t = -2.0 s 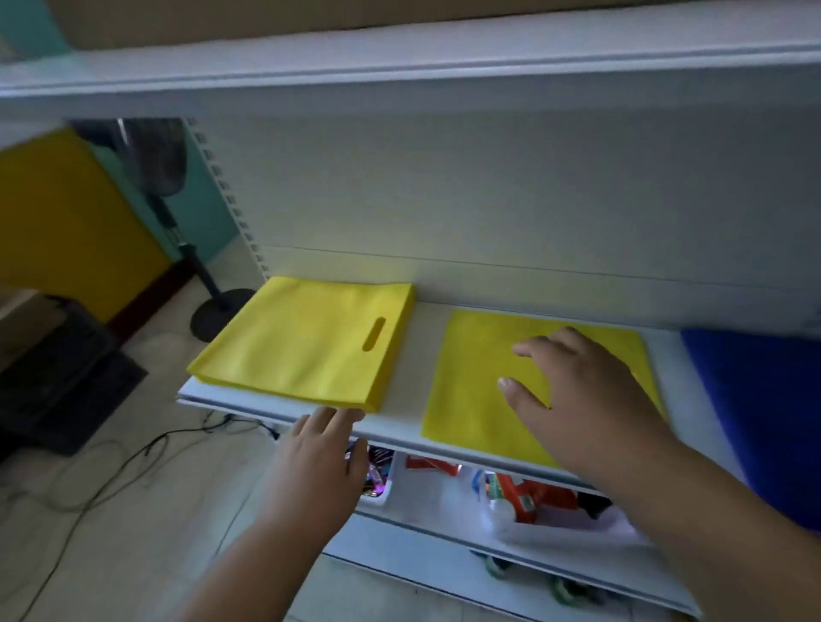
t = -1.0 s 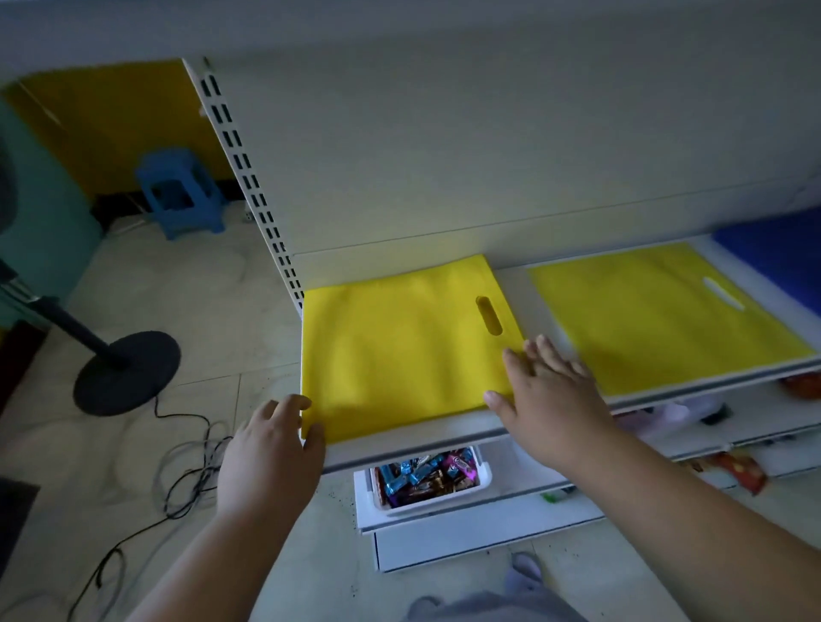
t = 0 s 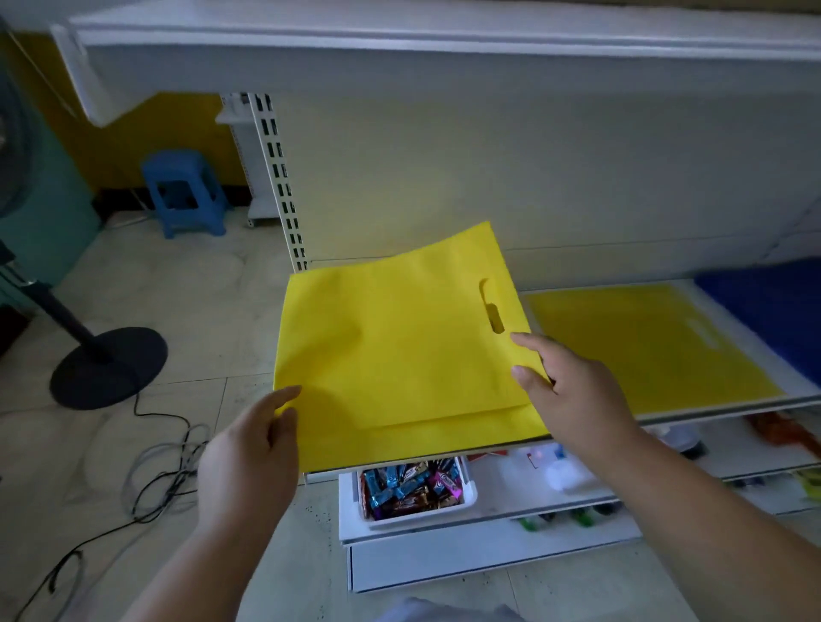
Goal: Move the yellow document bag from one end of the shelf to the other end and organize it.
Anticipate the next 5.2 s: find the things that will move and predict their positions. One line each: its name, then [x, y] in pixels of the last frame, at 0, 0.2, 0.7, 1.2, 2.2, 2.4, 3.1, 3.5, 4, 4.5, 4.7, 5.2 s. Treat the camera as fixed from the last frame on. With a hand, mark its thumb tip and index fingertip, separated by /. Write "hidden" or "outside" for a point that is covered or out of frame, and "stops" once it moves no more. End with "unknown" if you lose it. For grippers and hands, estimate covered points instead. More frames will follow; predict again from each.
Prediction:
yellow document bag: [400, 353] [449, 325] [639, 323] [625, 346] [647, 342] [647, 342] [647, 342] [647, 342] [647, 342] hidden hidden hidden
yellow document bag: hidden hidden [414, 355] [414, 355] [414, 355] [414, 355] [394, 361] [379, 371] [475, 325] [649, 324] [653, 344] [652, 338]
left hand: [282, 412]/[298, 387] [343, 399]/[355, 372] [587, 358]/[598, 340] [606, 386]/[594, 367] [326, 439]/[322, 417] [320, 412]/[313, 394] [292, 414]/[297, 391] [272, 425]/[293, 406] [382, 391]/[390, 354] [589, 372]/[607, 347] [608, 390]/[615, 366] [588, 396]/[570, 367]
right hand: [513, 366]/[509, 334] [582, 349]/[577, 319] [799, 336]/[784, 304] [750, 359]/[731, 333] [500, 345]/[504, 320] [504, 375]/[516, 349] [468, 409]/[497, 378] [466, 394]/[476, 345] [602, 357]/[598, 319] [772, 344]/[756, 312] [769, 354]/[741, 324] [714, 345]/[700, 317]

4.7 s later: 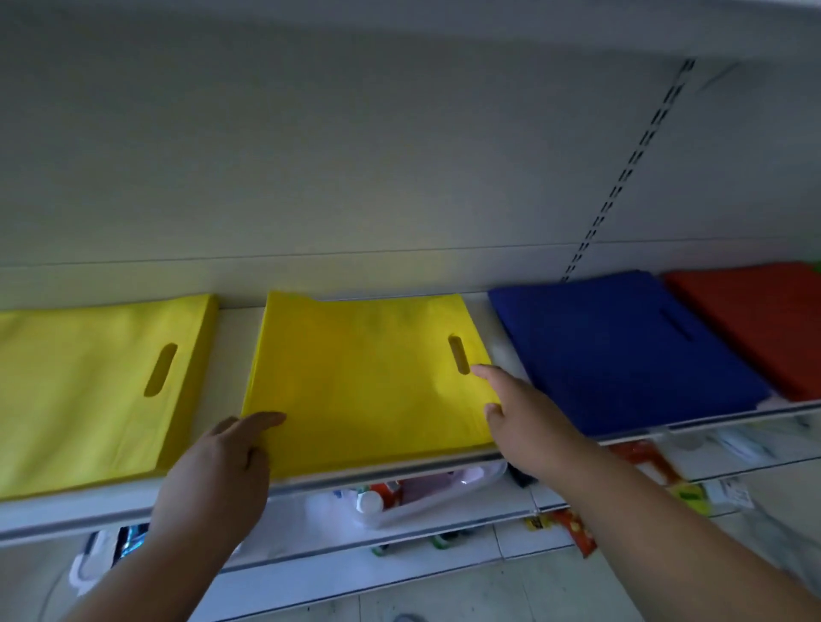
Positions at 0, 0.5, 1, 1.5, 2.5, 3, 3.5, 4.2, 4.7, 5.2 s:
yellow document bag: [71, 391] [71, 391] [71, 391] [71, 391] [129, 428] [235, 351] [371, 376] stops
left hand: [253, 449]/[287, 415] [189, 466]/[181, 425] outside outside outside outside [242, 442]/[264, 417] [221, 452]/[218, 437] outside outside
right hand: [488, 398]/[470, 358] [388, 392]/[393, 354] outside/[48, 368] [71, 448]/[131, 422] [22, 474]/[49, 410] [248, 415]/[257, 372] [480, 399]/[465, 356] [388, 380]/[393, 341] [81, 396]/[120, 358] [77, 448]/[142, 418]

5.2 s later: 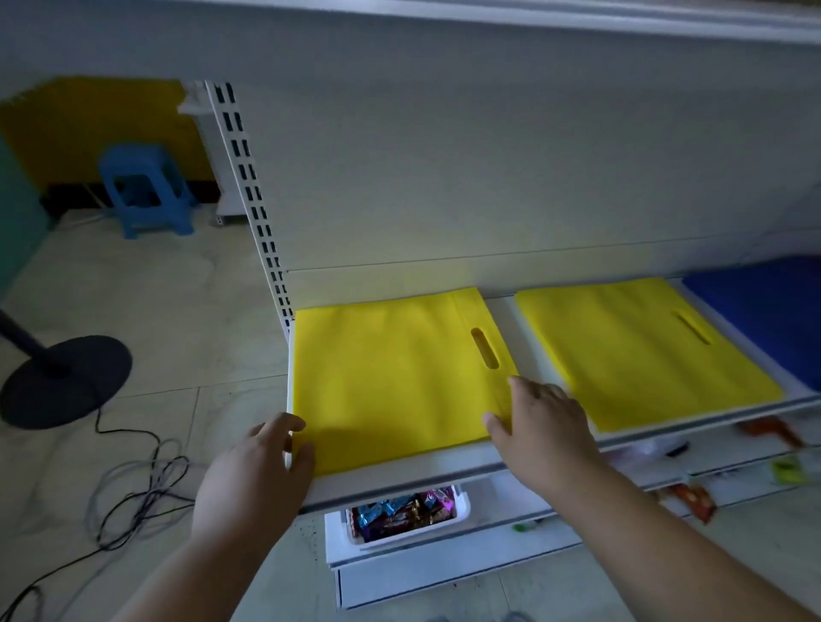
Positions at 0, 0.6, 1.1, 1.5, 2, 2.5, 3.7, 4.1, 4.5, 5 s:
yellow document bag: [400, 378] [381, 387] [386, 371] [546, 323] [656, 347] [644, 349] [645, 342] stops
yellow document bag: hidden hidden hidden [384, 375] [384, 375] [384, 375] [384, 375] [374, 393] [374, 395] [529, 336]
left hand: [305, 436]/[301, 418] [275, 452]/[289, 426] [260, 427]/[284, 405] [451, 386]/[468, 362] [599, 393]/[603, 373] [600, 415]/[589, 393] [302, 441]/[290, 418] [259, 441]/[269, 420] [257, 427]/[274, 410] [419, 376]/[431, 357]
right hand: [486, 407]/[511, 384] [480, 423]/[511, 380] [503, 384]/[503, 339] [687, 343]/[680, 307] [775, 354]/[755, 321] [743, 363]/[732, 340] [489, 409]/[513, 383] [466, 424]/[501, 389] [472, 392]/[471, 347] [658, 355]/[644, 331]

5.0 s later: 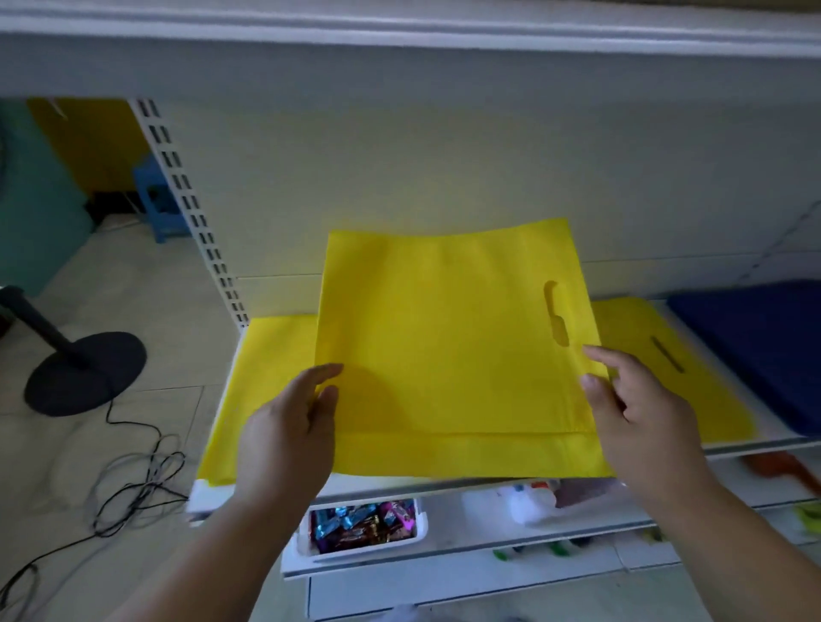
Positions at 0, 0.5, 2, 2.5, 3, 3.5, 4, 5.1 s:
yellow document bag: [458, 353] [619, 374] [600, 370] [600, 370] [600, 370] [600, 370] hidden hidden
yellow document bag: [276, 375] [276, 375] [276, 375] [349, 404] [342, 405] [373, 393] [570, 347] [572, 373]
left hand: [328, 387]/[345, 368] [527, 401]/[539, 381] [226, 459]/[219, 441] [194, 448]/[206, 425] [184, 451]/[210, 441] [235, 451]/[256, 430] [524, 377]/[540, 362] [555, 413]/[533, 391]
right hand: [582, 380]/[576, 353] [738, 389]/[717, 353] [424, 411]/[441, 386] [395, 444]/[423, 413] [413, 439]/[418, 378] [479, 401]/[480, 373] [756, 349]/[742, 323] [706, 383]/[696, 357]

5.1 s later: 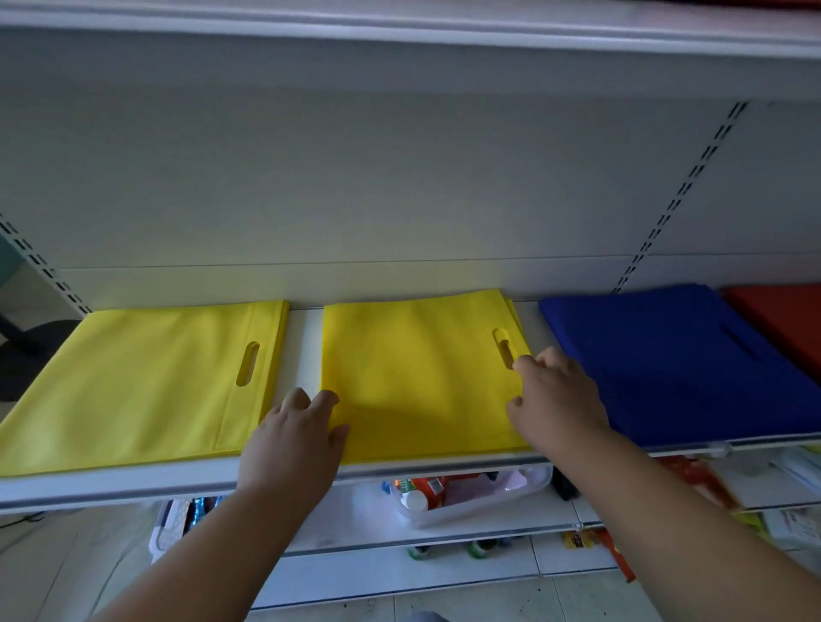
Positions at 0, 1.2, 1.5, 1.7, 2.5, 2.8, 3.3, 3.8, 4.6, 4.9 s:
yellow document bag: [423, 375] [444, 373] [444, 373] [444, 373] [444, 373] hidden hidden hidden hidden hidden
yellow document bag: [148, 385] [148, 385] [118, 393] [122, 392] [167, 390] [347, 354] [430, 375] stops
left hand: [344, 417]/[334, 393] outside outside outside outside/[8, 413] [207, 400]/[228, 382] [323, 423]/[344, 396] [301, 435]/[300, 411] outside outside
right hand: [515, 390]/[517, 363] [184, 430]/[236, 392] [150, 439]/[214, 426] [185, 433]/[237, 396] [253, 392]/[265, 361] [444, 366]/[445, 338] [534, 391]/[524, 348] [470, 400]/[474, 364] [189, 422]/[217, 391] [182, 434]/[234, 403]

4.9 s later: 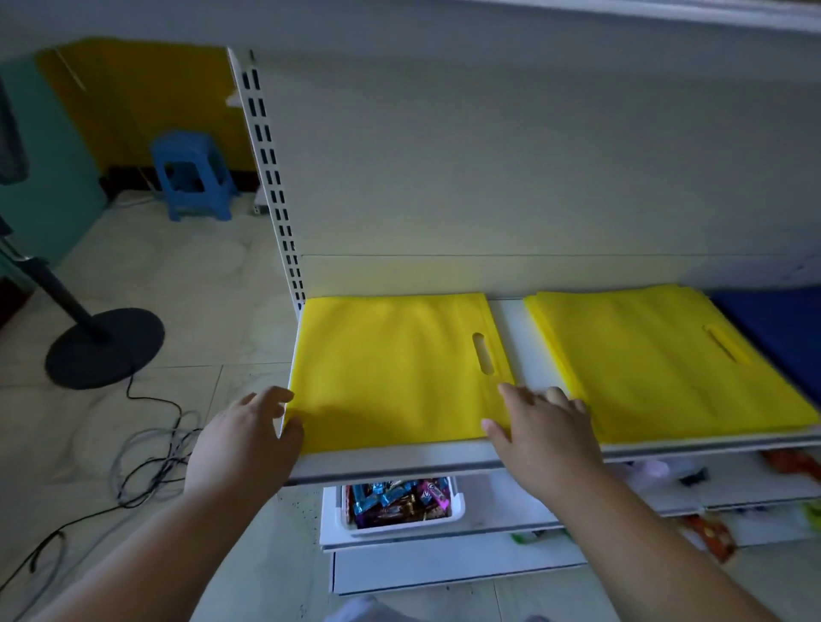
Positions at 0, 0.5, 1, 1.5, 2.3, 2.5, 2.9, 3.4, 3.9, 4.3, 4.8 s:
yellow document bag: [400, 369] [379, 371] [409, 363] [662, 330] [660, 364] stops
yellow document bag: hidden hidden hidden [399, 368] [399, 368] [399, 368] [399, 368] [399, 368] [374, 377] [373, 372] [514, 326]
left hand: [294, 413]/[290, 388] [266, 415]/[264, 388] [284, 410]/[306, 394] [547, 370]/[567, 357] [606, 407]/[591, 384] [597, 407]/[579, 384] [388, 433]/[381, 413] [287, 417]/[283, 390] [263, 414]/[272, 390] [256, 412]/[278, 389] [399, 374]/[421, 368]
right hand: [483, 413]/[503, 386] [473, 417]/[501, 383] [521, 367]/[531, 319] outside/[813, 312] [767, 386]/[766, 363] [729, 382]/[733, 364] [554, 358]/[558, 343] [458, 412]/[486, 388] [451, 405]/[485, 369] [459, 385]/[471, 326] [645, 338]/[639, 310]

